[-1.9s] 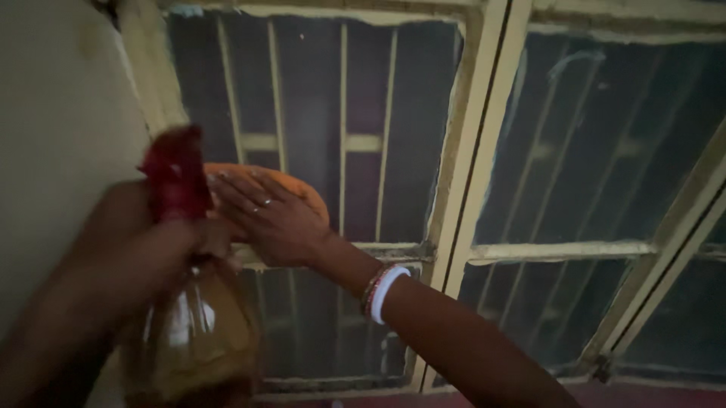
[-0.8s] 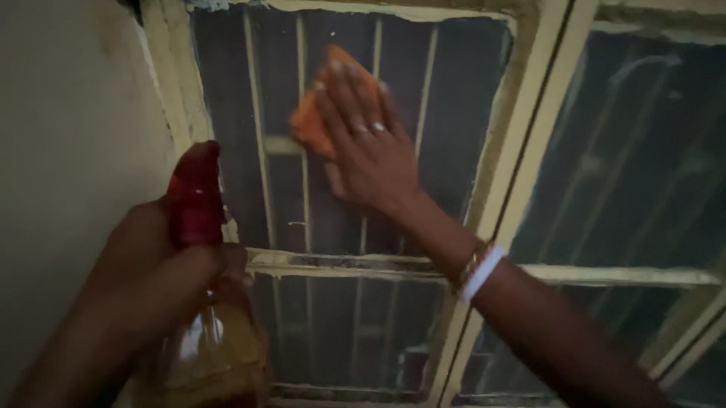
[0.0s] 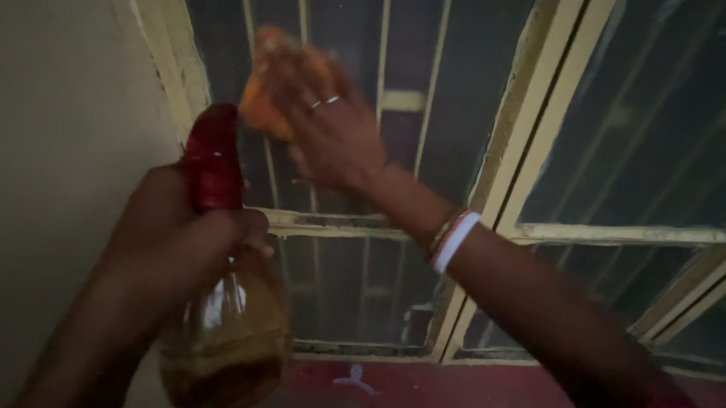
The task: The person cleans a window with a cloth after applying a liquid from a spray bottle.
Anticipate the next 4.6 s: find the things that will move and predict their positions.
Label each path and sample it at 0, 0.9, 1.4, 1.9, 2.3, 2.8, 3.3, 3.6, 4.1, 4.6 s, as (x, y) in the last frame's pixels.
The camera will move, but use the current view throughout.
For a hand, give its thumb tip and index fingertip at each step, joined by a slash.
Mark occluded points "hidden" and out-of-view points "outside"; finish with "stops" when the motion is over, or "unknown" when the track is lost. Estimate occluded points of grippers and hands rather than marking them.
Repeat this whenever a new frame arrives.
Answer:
amber spray bottle with red nozzle: (222, 272) (211, 274) (207, 281) (213, 280) (199, 276) (203, 279) stops
orange cloth: (288, 88) (354, 83) (287, 115) (283, 160) (421, 92) (385, 84) (289, 174) (291, 164) (414, 164) (313, 124)
left hand: (257, 229)/(247, 221) (247, 238)/(237, 232) (245, 238)/(236, 226) (242, 243)/(234, 220) (234, 233)/(222, 223) (234, 231)/(227, 207) (231, 238)/(233, 217) (239, 237)/(243, 219) (234, 237)/(229, 223) (237, 236)/(228, 225)
right hand: (290, 148)/(269, 85) (334, 123)/(335, 49) (266, 163)/(241, 97) (273, 204)/(242, 153) (405, 136)/(411, 63) (364, 132)/(369, 53) (271, 225)/(241, 173) (279, 211)/(255, 161) (404, 203)/(399, 143) (289, 168)/(275, 105)

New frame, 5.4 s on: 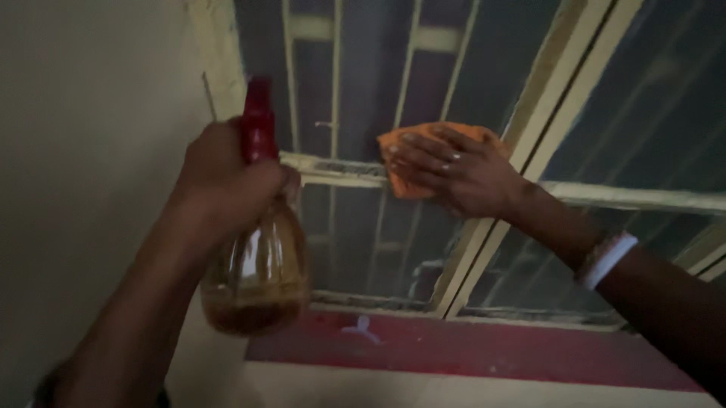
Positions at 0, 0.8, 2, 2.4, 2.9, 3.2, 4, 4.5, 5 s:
amber spray bottle with red nozzle: (256, 218) (267, 219) (259, 209) (266, 210) (250, 181) (224, 156) (201, 142) (191, 157) (201, 143)
orange cloth: (437, 159) (425, 123) (406, 18) (356, 117) (497, 29) (461, 3) outside outside (313, 83)
left hand: (288, 189)/(274, 167) (300, 185)/(289, 177) (286, 167)/(276, 147) (295, 164)/(282, 143) (291, 135)/(275, 126) (274, 105)/(265, 99) (238, 74)/(244, 75) (230, 92)/(225, 88) (245, 71)/(239, 77)
right hand: (424, 193)/(391, 161) (409, 165)/(385, 112) (388, 80)/outside (344, 145)/(317, 97) (460, 82)/outside (423, 66)/outside (462, 56)/outside (325, 14)/outside (320, 121)/(271, 75)

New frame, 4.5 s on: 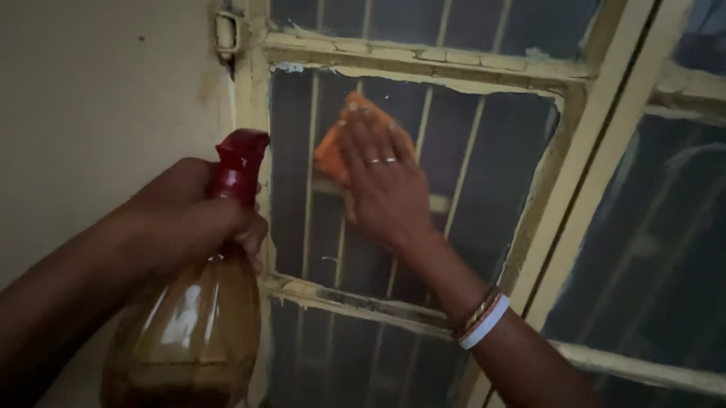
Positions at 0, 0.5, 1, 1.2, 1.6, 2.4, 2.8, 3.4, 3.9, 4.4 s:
amber spray bottle with red nozzle: (202, 283) (214, 274) (211, 278) (215, 276) (207, 274) (212, 279) (212, 272) (217, 268) (212, 275) (214, 268)
orange cloth: (363, 143) (330, 228) (341, 182) (330, 200) (451, 163) (331, 189) (388, 144) (406, 142) (342, 167) (443, 155)
left hand: (251, 236)/(250, 231) (266, 224)/(261, 226) (267, 226)/(262, 227) (265, 223)/(262, 224) (263, 226)/(260, 225) (264, 225)/(262, 237) (257, 222)/(260, 224) (270, 229)/(268, 222) (261, 221)/(265, 233) (269, 225)/(262, 226)
right hand: (348, 181)/(346, 123) (331, 259)/(297, 217) (338, 231)/(306, 172) (320, 226)/(299, 175) (443, 210)/(440, 142) (313, 227)/(283, 182) (374, 189)/(357, 127) (369, 178)/(364, 113) (305, 209)/(292, 174) (405, 189)/(410, 131)

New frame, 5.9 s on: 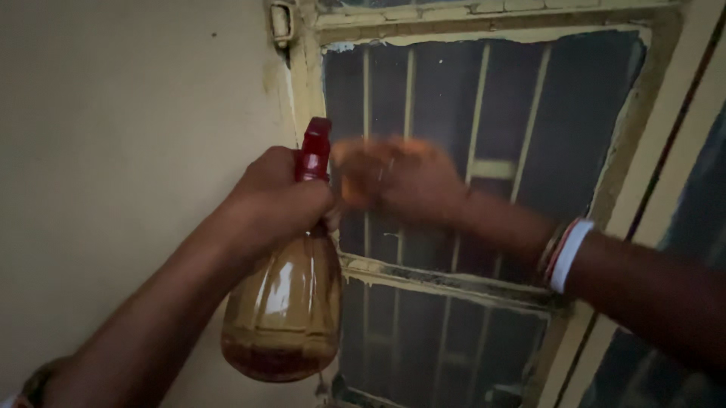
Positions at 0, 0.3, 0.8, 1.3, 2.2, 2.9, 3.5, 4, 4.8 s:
amber spray bottle with red nozzle: (293, 254) (295, 265) (307, 270) (301, 267) (300, 257) (295, 269) (304, 260) (304, 264) (306, 256)
orange cloth: (386, 172) (390, 117) (397, 189) (395, 201) (541, 135) (413, 103) (408, 181) (403, 184) (427, 173)
left hand: (334, 203)/(327, 212) (339, 216)/(334, 220) (354, 218)/(344, 223) (354, 213)/(343, 221) (346, 216)/(334, 215) (343, 215)/(337, 222) (365, 205)/(347, 218) (354, 213)/(344, 221) (349, 210)/(349, 209)
right hand: (360, 212)/(344, 163) (377, 165)/(349, 121) (364, 206)/(361, 189) (372, 233)/(347, 207) (509, 161)/(530, 108) (379, 145)/(376, 84) (389, 215)/(365, 175) (362, 210)/(356, 177) (419, 214)/(386, 181)

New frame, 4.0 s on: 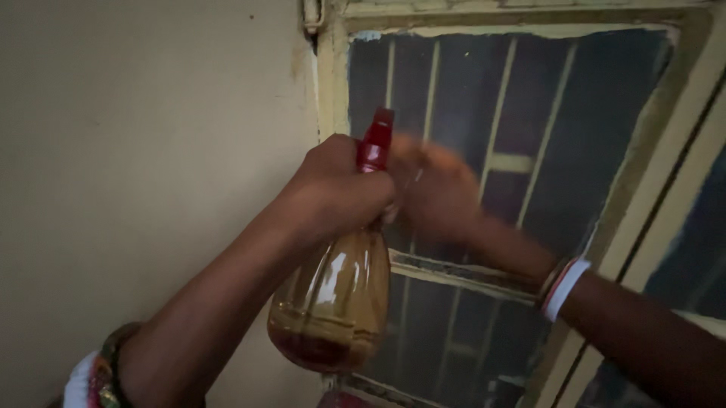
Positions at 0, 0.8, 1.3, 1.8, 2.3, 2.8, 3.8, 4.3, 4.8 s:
amber spray bottle with red nozzle: (343, 245) (344, 237) (357, 240) (355, 253) (356, 245) (353, 247) (349, 233) (348, 239) (344, 244)
orange cloth: (429, 175) (453, 165) (495, 97) (438, 218) (568, 130) (507, 142) (553, 164) (485, 127) (414, 226)
left hand: (395, 198)/(382, 204) (389, 195)/(387, 194) (405, 206)/(394, 198) (399, 202)/(392, 201) (405, 205)/(397, 203) (403, 207)/(394, 201) (398, 199)/(385, 196) (399, 196)/(387, 195) (391, 207)/(379, 199)
right hand: (387, 198)/(381, 165) (442, 204)/(411, 171) (487, 139)/(448, 85) (419, 257)/(388, 224) (545, 180)/(564, 112) (462, 180)/(498, 109) (520, 203)/(551, 140) (452, 164)/(470, 94) (376, 270)/(366, 233)

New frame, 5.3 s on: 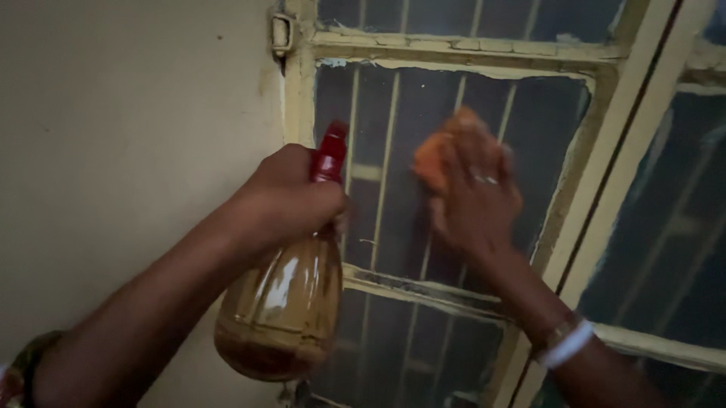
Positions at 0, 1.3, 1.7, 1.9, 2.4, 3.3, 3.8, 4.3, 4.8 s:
amber spray bottle with red nozzle: (294, 255) (299, 257) (299, 259) (297, 259) (301, 258) (303, 262) (308, 257) stops
orange cloth: (461, 161) (381, 237) (401, 134) (387, 168) (394, 170) (410, 122) (389, 219) (413, 159) (428, 215)
left hand: (343, 212)/(338, 212) (339, 218)/(333, 222) (340, 206)/(336, 215) (337, 209)/(338, 217) (340, 216)/(342, 213) (343, 209)/(340, 220) (351, 213)/(347, 215) (357, 212)/(351, 215) (361, 216)/(351, 203)
right hand: (441, 199)/(451, 137) (355, 271)/(323, 240) (377, 179)/(355, 126) (350, 200)/(343, 153) (368, 195)/(340, 157) (386, 168)/(372, 115) (361, 247)/(337, 217) (391, 204)/(371, 154) (429, 241)/(401, 204)

